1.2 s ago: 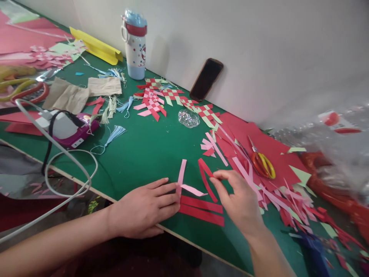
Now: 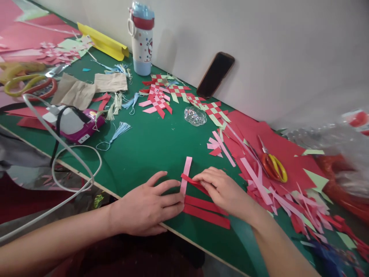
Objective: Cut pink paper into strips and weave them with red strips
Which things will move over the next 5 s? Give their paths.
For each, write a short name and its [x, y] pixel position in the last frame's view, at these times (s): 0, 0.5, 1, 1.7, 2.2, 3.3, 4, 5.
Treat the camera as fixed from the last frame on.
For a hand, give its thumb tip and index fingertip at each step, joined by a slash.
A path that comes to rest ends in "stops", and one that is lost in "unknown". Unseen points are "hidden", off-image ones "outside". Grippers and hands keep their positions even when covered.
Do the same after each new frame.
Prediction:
folded red paper strip: [196, 184] [190, 186] [189, 194] [193, 196] [191, 194] [201, 196] [196, 196] [195, 195]
red paper strip: [205, 205] [205, 205] [205, 205] [205, 205] [205, 205] [205, 205] [191, 202] [188, 201]
red paper strip: [206, 217] [206, 217] [206, 217] [206, 217] [206, 217] [206, 217] [196, 216] [192, 213]
right hand: [204, 180]/[194, 183] [195, 189]/[189, 184] [199, 194]/[189, 189] [204, 197]/[195, 189] [199, 204]/[192, 194] [212, 207]/[208, 195] [201, 217]/[196, 202] [193, 218]/[189, 201]

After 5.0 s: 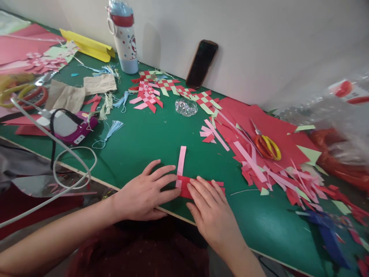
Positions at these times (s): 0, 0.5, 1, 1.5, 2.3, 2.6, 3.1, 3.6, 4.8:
folded red paper strip: [191, 180] [192, 180] [191, 180] [189, 179] [191, 180] [202, 181] [204, 182] [204, 182] [188, 178]
left hand: [168, 212]/[181, 192] [163, 213]/[179, 191] [166, 214]/[179, 197] [167, 215]/[178, 196] [170, 221]/[179, 199] [170, 221]/[179, 200] [185, 201]/[189, 172] [183, 198]/[188, 173] [175, 216]/[183, 194]
right hand: [191, 200]/[186, 186] [192, 200]/[186, 185] [189, 201]/[185, 186] [194, 193]/[188, 182] [200, 191]/[196, 180] [199, 202]/[194, 192] [200, 203]/[195, 192] [201, 203]/[195, 192] [204, 192]/[191, 180]

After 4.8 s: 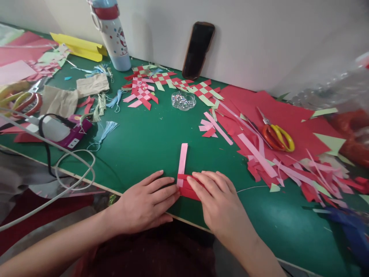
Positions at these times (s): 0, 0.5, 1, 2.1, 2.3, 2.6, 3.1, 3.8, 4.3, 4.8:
folded red paper strip: [186, 177] [187, 177] [187, 177] [191, 151] [192, 146] [186, 171] [238, 121] [248, 128] stops
red paper strip: [187, 185] [187, 185] [187, 185] [205, 191] stops
red paper strip: [189, 194] [190, 194] [188, 194] [206, 199] stops
long pink paper strip: [258, 155] [258, 155] [258, 155] [258, 155] [258, 155] [258, 155] [271, 151] [294, 142] [209, 170] [206, 178]
right hand: [204, 191]/[189, 179] [204, 190]/[189, 180] [196, 191]/[189, 182] [200, 179]/[183, 168] [210, 162]/[197, 151] [194, 145]/[188, 135] [252, 116]/[249, 107] [297, 142]/[293, 140] [220, 166]/[213, 167] [215, 173]/[210, 176]

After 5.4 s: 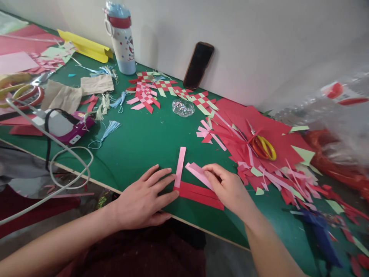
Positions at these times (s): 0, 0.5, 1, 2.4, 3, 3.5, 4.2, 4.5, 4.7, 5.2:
long pink paper strip: [199, 175] [210, 157] [219, 162] stops
left hand: [170, 215]/[178, 194] [171, 215]/[178, 194] [170, 214]/[179, 193] [171, 215]/[179, 193] [169, 213]/[179, 192] [170, 225]/[178, 199] [170, 227]/[180, 190] [171, 222]/[181, 191] [171, 222]/[181, 191] [171, 219]/[180, 192]
right hand: [206, 171]/[202, 173] [214, 161]/[210, 153] [186, 162]/[177, 161] [196, 201]/[188, 190] [196, 201]/[189, 189] [196, 202]/[189, 190] [196, 202]/[188, 190] [197, 203]/[190, 190] [205, 205]/[195, 194] [253, 149]/[249, 141]

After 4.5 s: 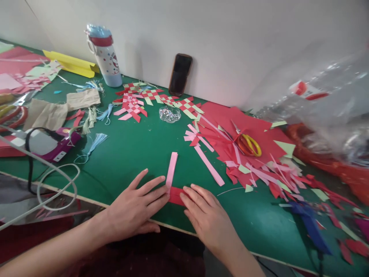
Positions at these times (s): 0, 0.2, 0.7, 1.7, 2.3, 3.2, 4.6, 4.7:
folded red paper strip: [225, 138] [225, 138] [226, 139] [249, 169] [215, 177] [202, 151] [190, 155] [190, 156]
red paper strip: [177, 192] [177, 192] [177, 192] [194, 197] [196, 203] [198, 203] [181, 183] [184, 187]
red paper strip: [176, 200] [176, 200] [176, 200] [193, 205] [193, 212] [192, 211] [187, 203] [189, 205]
left hand: [162, 230]/[170, 197] [162, 230]/[171, 197] [162, 226]/[170, 197] [172, 236]/[176, 191] [172, 216]/[175, 194] [165, 185]/[167, 174] [169, 182]/[170, 177] [169, 183]/[170, 177]
right hand: [188, 207]/[180, 194] [195, 208]/[185, 198] [237, 147]/[233, 140] [249, 174]/[248, 167] [218, 191]/[209, 187] [202, 161]/[196, 157] [189, 168]/[190, 153] [184, 164]/[188, 146]

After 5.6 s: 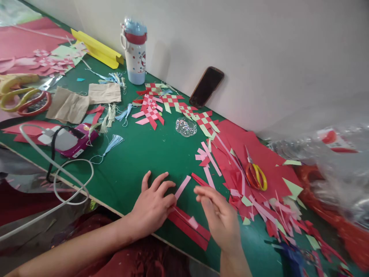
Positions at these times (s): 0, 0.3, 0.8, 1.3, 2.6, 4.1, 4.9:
folded red paper strip: [202, 182] [216, 187] [202, 182] [200, 181] [201, 187] [182, 193] [181, 207]
left hand: [172, 203]/[172, 204] [171, 201]/[174, 205] [176, 205]/[178, 202] [176, 205]/[178, 202] [176, 204]/[179, 202] [172, 200]/[174, 199] [174, 202]/[178, 195]
right hand: [202, 197]/[195, 190] [188, 180]/[186, 184] [205, 181]/[201, 178] [204, 182]/[202, 182] [200, 179]/[200, 180] [191, 206]/[184, 192] [188, 216]/[182, 204]

